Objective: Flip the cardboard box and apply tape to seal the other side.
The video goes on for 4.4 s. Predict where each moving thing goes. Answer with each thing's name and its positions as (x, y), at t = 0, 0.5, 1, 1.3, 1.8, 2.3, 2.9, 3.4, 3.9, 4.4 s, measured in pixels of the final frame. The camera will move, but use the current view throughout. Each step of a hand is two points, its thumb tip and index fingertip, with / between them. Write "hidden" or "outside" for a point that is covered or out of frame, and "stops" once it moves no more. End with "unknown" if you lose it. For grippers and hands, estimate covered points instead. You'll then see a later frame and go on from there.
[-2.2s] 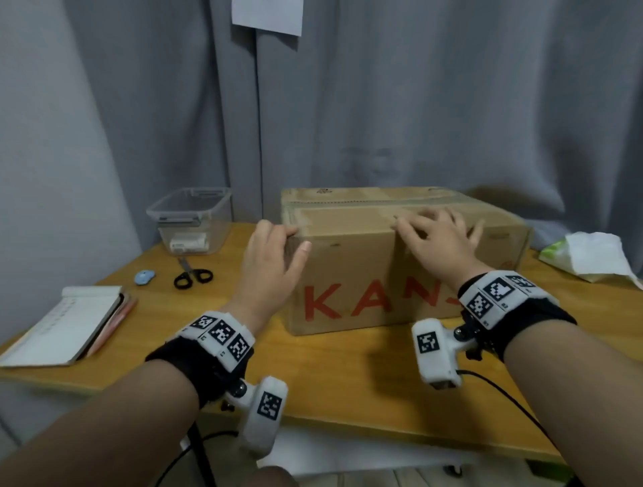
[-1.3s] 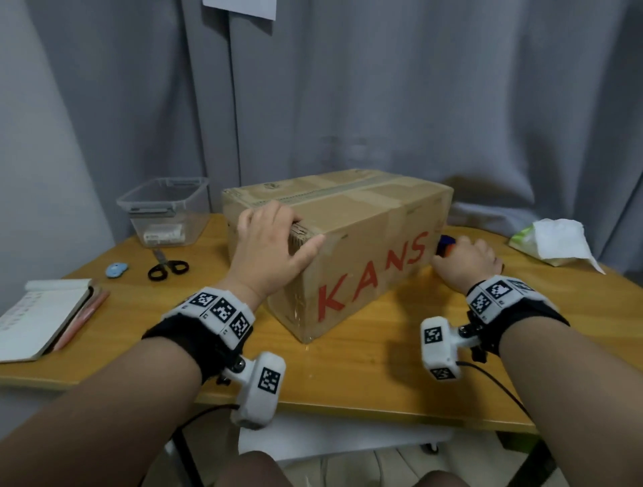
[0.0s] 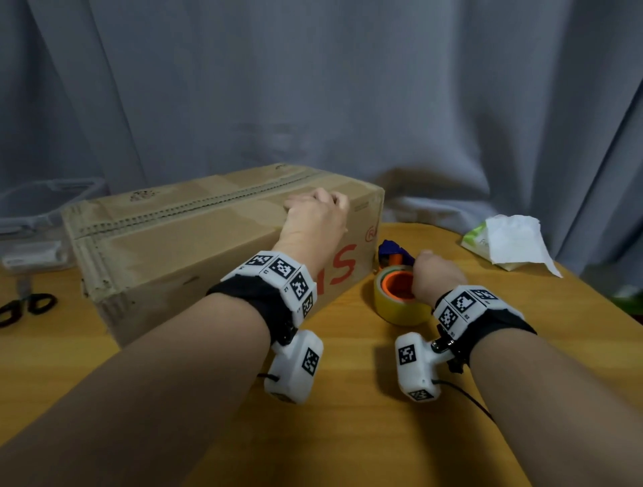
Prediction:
brown cardboard box with red lettering: (223, 246) (201, 254) (198, 265) (167, 288) (117, 330) (174, 323) (174, 340) stops
blue and orange tape dispenser with tape roll: (399, 286) (497, 315) (303, 238) (167, 256) (95, 168) (250, 188) (176, 199) (169, 200) (39, 220) outside
left hand: (344, 222)/(324, 191) (313, 233)/(296, 204) (242, 226)/(227, 216) (28, 241)/(111, 226) (216, 340)/(206, 273) (165, 274)/(178, 222) (123, 171)/(171, 236) (124, 133)/(147, 169) (81, 135)/(69, 150) (71, 223)/(46, 246)
right hand: (421, 279)/(426, 267) (506, 302)/(521, 293) (333, 231)/(346, 223) (232, 234)/(256, 226) (219, 150)/(240, 108) (295, 180)/(328, 123) (257, 212)/(267, 144) (267, 212)/(253, 142) (163, 216)/(181, 93) (74, 243)/(95, 146)

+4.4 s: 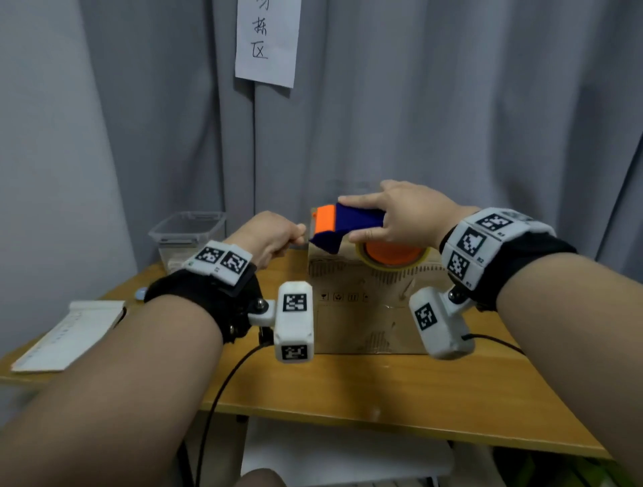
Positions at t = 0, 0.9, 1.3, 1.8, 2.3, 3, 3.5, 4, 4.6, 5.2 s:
blue and orange tape dispenser with tape roll: (374, 235) (393, 240) (379, 241) (380, 246) stops
left hand: (305, 230)/(304, 238) (283, 236)/(273, 256) (276, 242)/(249, 257) (280, 259)/(263, 274) (305, 272)/(288, 297) (282, 252)/(277, 270) (297, 253)/(326, 265) (302, 243)/(320, 255) (312, 270)/(327, 247) (329, 309)/(322, 246)
right hand: (346, 233)/(338, 194) (361, 243)/(351, 211) (347, 248)/(336, 220) (350, 247)/(336, 225) stops

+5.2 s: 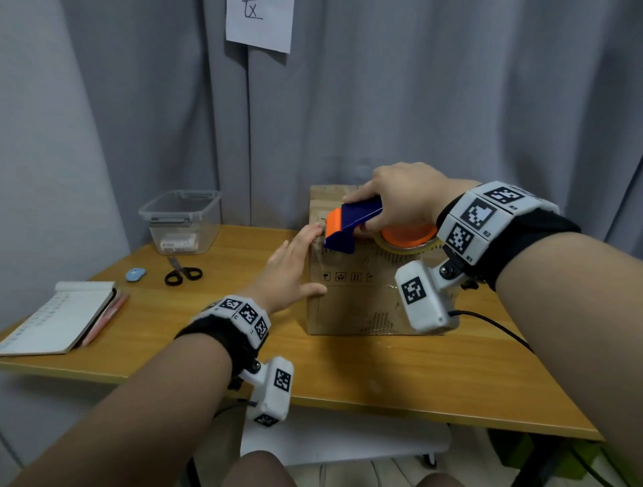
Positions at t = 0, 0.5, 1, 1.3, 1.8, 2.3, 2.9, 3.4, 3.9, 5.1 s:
brown cardboard box with red lettering: (375, 261) (375, 261) (367, 255) (368, 257) (364, 256) (355, 259) (360, 257) (361, 256) (345, 258) (347, 259)
blue and orange tape dispenser with tape roll: (384, 225) (384, 222) (379, 210) (397, 219) (390, 218) (380, 216) (433, 222) (433, 223) (413, 222) (472, 250)
left hand: (329, 290)/(321, 223) (320, 247)/(331, 226) (309, 242)/(311, 220) (311, 239)/(310, 219) (325, 243)/(331, 217) (309, 238)/(312, 217) (321, 242)/(321, 220) (356, 248)/(358, 223) (341, 252)/(343, 224) (338, 254)/(324, 218)
right hand: (354, 223)/(337, 195) (355, 221)/(338, 196) (351, 223)/(331, 189) (368, 227)/(351, 198) (360, 224)/(345, 197) (347, 218)/(339, 188) (394, 221)/(384, 201) (400, 233)/(383, 199) (377, 227)/(362, 200) (436, 248)/(414, 207)

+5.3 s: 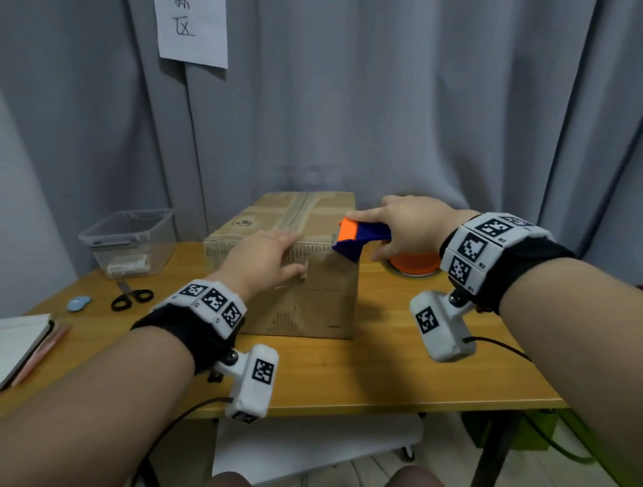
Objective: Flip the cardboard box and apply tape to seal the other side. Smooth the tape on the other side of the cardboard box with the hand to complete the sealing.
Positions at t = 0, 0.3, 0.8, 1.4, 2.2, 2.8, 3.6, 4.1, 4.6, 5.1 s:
brown cardboard box with red lettering: (289, 264) (290, 262) (288, 265) (288, 265) (288, 265) (288, 265) (288, 265) (289, 264) (309, 264) (310, 265)
blue and orange tape dispenser with tape roll: (392, 245) (394, 236) (444, 257) (454, 266) (440, 304) (425, 292) (401, 336) stops
left hand: (306, 263)/(300, 226) (334, 262)/(332, 229) (339, 259)/(333, 233) (361, 266)/(349, 234) (363, 263)/(352, 231) (362, 263)/(350, 231) (376, 271)/(355, 238) (248, 264)/(252, 229) (271, 263)/(265, 232) (252, 262)/(257, 237)
right hand: (367, 254)/(346, 210) (369, 244)/(345, 206) (424, 264)/(402, 220) (435, 274)/(417, 228) (413, 301)/(398, 267) (407, 269)/(416, 257) (392, 229)/(392, 217) (298, 262)/(298, 235) (306, 261)/(306, 234) (273, 252)/(276, 256)

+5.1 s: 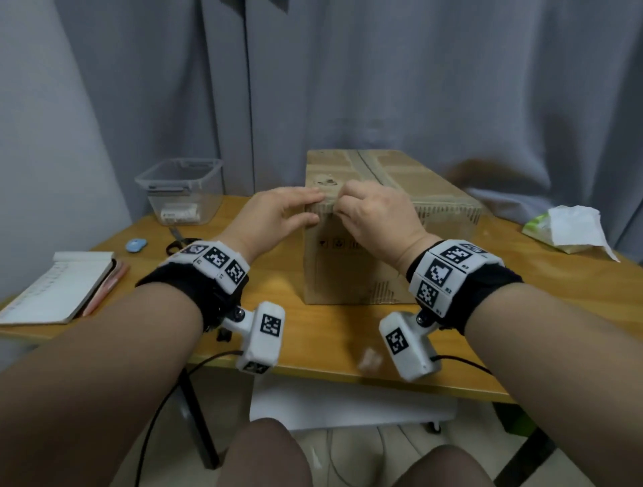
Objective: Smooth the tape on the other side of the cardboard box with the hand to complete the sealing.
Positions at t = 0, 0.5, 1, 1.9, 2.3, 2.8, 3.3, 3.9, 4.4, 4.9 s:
brown cardboard box with red lettering: (380, 229) (377, 229) (377, 229) (358, 226) stops
left hand: (316, 219)/(323, 193) (339, 183)/(336, 196) (337, 206)/(340, 194) (315, 199)/(313, 190) (367, 199)/(353, 194) (403, 197)/(394, 195) (422, 198)/(402, 196) (450, 209)/(430, 193) (454, 213)/(426, 193) (452, 216)/(423, 197)
right hand: (341, 210)/(344, 215) (345, 191)/(347, 189) (348, 199)/(357, 196) (328, 237)/(333, 196) (398, 187)/(406, 208) (424, 191)/(406, 198) (458, 191)/(463, 175) (450, 235)/(451, 231) (481, 236)/(475, 234) (452, 245)/(450, 240)

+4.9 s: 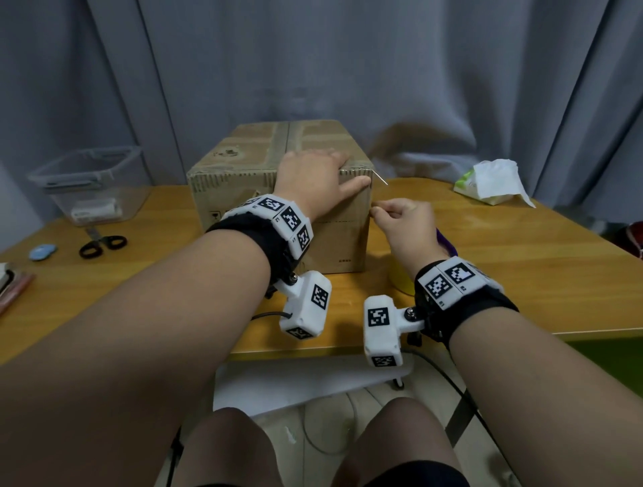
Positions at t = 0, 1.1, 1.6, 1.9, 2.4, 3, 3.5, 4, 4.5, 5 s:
brown cardboard box with red lettering: (284, 197) (284, 197) (284, 197) (284, 197) (284, 197) (282, 199) (286, 198) (271, 193) (262, 187) (265, 178)
blue and orange tape dispenser with tape roll: (418, 266) (418, 266) (418, 266) (418, 266) (418, 266) (418, 266) (418, 266) (418, 266) (418, 247) (409, 199)
left hand: (367, 177)/(341, 161) (344, 169)/(325, 161) (341, 169)/(327, 161) (342, 170)/(329, 160) (339, 166)/(329, 162) (287, 194)/(275, 170) (241, 184)/(227, 164) (274, 203)/(275, 155) (369, 184)/(349, 153) (350, 164)/(339, 141)
right hand: (373, 207)/(373, 203) (374, 178)/(372, 180) (364, 184)/(378, 172) (353, 210)/(373, 206) (348, 152)/(358, 134) (340, 178)/(337, 156) (351, 167)/(345, 150) (314, 161)/(328, 146) (390, 260)/(411, 207) (395, 208)/(405, 179)

